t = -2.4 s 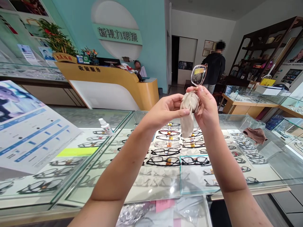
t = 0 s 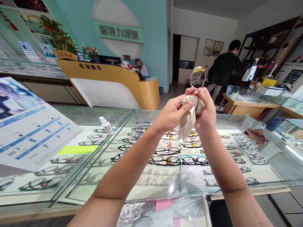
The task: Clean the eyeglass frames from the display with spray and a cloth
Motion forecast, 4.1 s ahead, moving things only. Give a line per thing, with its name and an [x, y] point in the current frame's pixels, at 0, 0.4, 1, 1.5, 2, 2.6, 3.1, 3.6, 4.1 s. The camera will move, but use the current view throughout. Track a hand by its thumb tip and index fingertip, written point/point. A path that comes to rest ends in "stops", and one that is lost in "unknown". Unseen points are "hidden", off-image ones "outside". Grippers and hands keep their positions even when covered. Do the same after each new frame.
clear pinkish-framed eyeglasses: [197, 89] [193, 90] [191, 90] [193, 89] [188, 100] [186, 103] [184, 103] stops
beige cleaning cloth: [189, 113] [187, 120] [186, 120] [183, 121] [179, 104] [182, 113] [177, 113] [175, 117] [177, 115]
left hand: [199, 102]/[196, 105] [194, 95]/[195, 101] [190, 93]/[193, 98] [193, 94]/[193, 97] [174, 82]/[183, 95] [186, 99]/[181, 93] [181, 93]/[179, 96] [188, 99]/[175, 101] [186, 103]/[175, 100]
right hand: [196, 84]/[196, 95] [193, 86]/[192, 97] [189, 85]/[191, 97] [191, 84]/[192, 97] [187, 95]/[192, 102] [184, 102]/[189, 108] [183, 100]/[186, 108] [180, 108]/[183, 111] [181, 105]/[184, 109]

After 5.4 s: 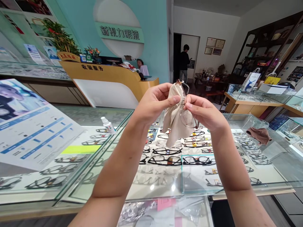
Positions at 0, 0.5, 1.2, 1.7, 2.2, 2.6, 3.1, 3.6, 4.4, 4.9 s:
clear pinkish-framed eyeglasses: [186, 104] [185, 103] [187, 103] [186, 103] [200, 89] [193, 99] [191, 91] [181, 76] [185, 82] [186, 83]
beige cleaning cloth: [177, 113] [176, 113] [180, 113] [179, 117] [155, 101] [163, 93] [156, 93] [139, 86] [147, 90] [149, 91]
left hand: [185, 97]/[178, 95] [191, 101]/[179, 95] [187, 100]/[181, 92] [176, 79]/[176, 98] [143, 68]/[150, 80] [189, 105]/[178, 75] [188, 103]/[170, 70] [174, 86]/[152, 68] [177, 92]/[161, 79] [179, 91]/[163, 80]
right hand: [184, 103]/[189, 109] [183, 104]/[188, 110] [184, 102]/[188, 108] [185, 101]/[188, 108] [202, 83]/[202, 93] [194, 91]/[198, 101] [210, 89]/[208, 83] [204, 89]/[214, 78] [205, 92]/[213, 86] [206, 93]/[213, 86]

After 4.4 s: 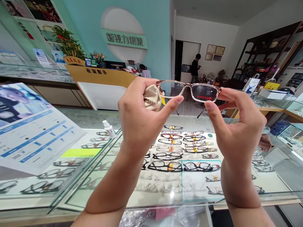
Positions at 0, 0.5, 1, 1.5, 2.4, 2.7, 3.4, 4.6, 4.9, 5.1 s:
clear pinkish-framed eyeglasses: [188, 90] [190, 91] [190, 90] [191, 91] [187, 90] [187, 90] [182, 89] [185, 90] stops
left hand: [181, 99]/[165, 86] [183, 98]/[167, 87] [185, 99]/[167, 89] [187, 97]/[167, 92] [186, 97]/[162, 92] [185, 97]/[161, 92] [185, 94]/[159, 89] [184, 95]/[162, 89] [183, 97]/[163, 89] [182, 96]/[165, 89]
right hand: [208, 100]/[215, 94] [209, 100]/[216, 94] [209, 101]/[217, 95] [210, 101]/[217, 94] [209, 101]/[211, 93] [207, 99]/[209, 95] [202, 100]/[201, 96] [204, 99]/[206, 95] [204, 99]/[208, 94] [204, 98]/[209, 93]

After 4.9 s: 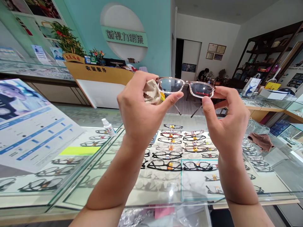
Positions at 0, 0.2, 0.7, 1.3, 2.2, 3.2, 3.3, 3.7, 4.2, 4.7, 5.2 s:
clear pinkish-framed eyeglasses: [186, 87] [187, 87] [191, 89] [188, 85] [189, 87] [191, 88] [191, 88] [191, 88] [198, 92] [208, 96] [197, 131]
beige cleaning cloth: [152, 92] [153, 92] [158, 93] [158, 95] [157, 96] [161, 96] [162, 98] [168, 113] [172, 137] [174, 139] [168, 125]
left hand: [184, 95]/[163, 87] [183, 94]/[166, 87] [185, 93]/[169, 87] [182, 95]/[162, 73] [187, 102]/[154, 67] [189, 101]/[164, 68] [190, 101]/[164, 67] [181, 95]/[164, 72] [181, 84]/[186, 95] [198, 92]/[204, 108] [185, 129]/[176, 126]
right hand: [205, 97]/[210, 93] [205, 96]/[210, 91] [206, 97]/[215, 89] [205, 99]/[214, 83] [224, 90]/[221, 86] [227, 90]/[219, 86] [227, 90]/[220, 86] [225, 90]/[219, 88] [197, 110]/[197, 85] [199, 105]/[195, 96] [194, 131]/[199, 130]

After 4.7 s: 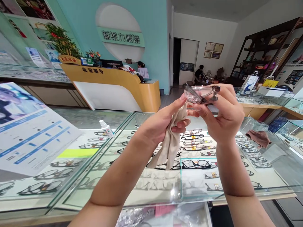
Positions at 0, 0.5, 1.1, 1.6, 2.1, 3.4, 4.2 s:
clear pinkish-framed eyeglasses: [201, 94] [193, 126] [194, 151] [194, 153] stops
beige cleaning cloth: [170, 137] [165, 124] [169, 129] [170, 131] [170, 131] [162, 121] [156, 121]
dark reddish-brown eyeglasses: [194, 148] [194, 148] [194, 148] [194, 148] [191, 147] [184, 104] [173, 100]
left hand: [192, 90]/[200, 106] [182, 127]/[173, 125] [183, 134]/[171, 134] [185, 137]/[170, 138] [185, 138]/[170, 139] [178, 118]/[163, 129] [180, 96]/[173, 103]
right hand: [194, 103]/[190, 94] [192, 130]/[196, 128] [196, 155]/[199, 153] [198, 154]/[198, 157] [196, 144]/[196, 146] [190, 104]/[183, 104] [182, 105]/[170, 105]

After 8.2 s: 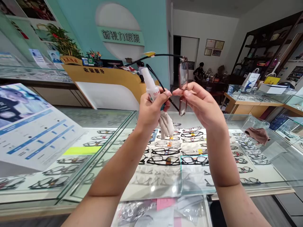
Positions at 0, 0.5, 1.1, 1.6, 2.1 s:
beige cleaning cloth: [166, 125] [167, 126] [156, 127] [155, 123] [151, 126]
dark reddish-brown eyeglasses: [183, 87] [193, 78] [193, 88] [174, 98] [169, 102]
small white spray bottle: [151, 86] [153, 89] [157, 92] [153, 99] [160, 101]
left hand: [174, 92]/[165, 95] [170, 86]/[164, 95] [160, 88]/[163, 100] [147, 75]/[157, 104] [160, 83]/[160, 108]
right hand: [182, 89]/[184, 94] [191, 79]/[193, 87] [188, 83]/[196, 93] [170, 97]/[179, 103] [164, 101]/[174, 106]

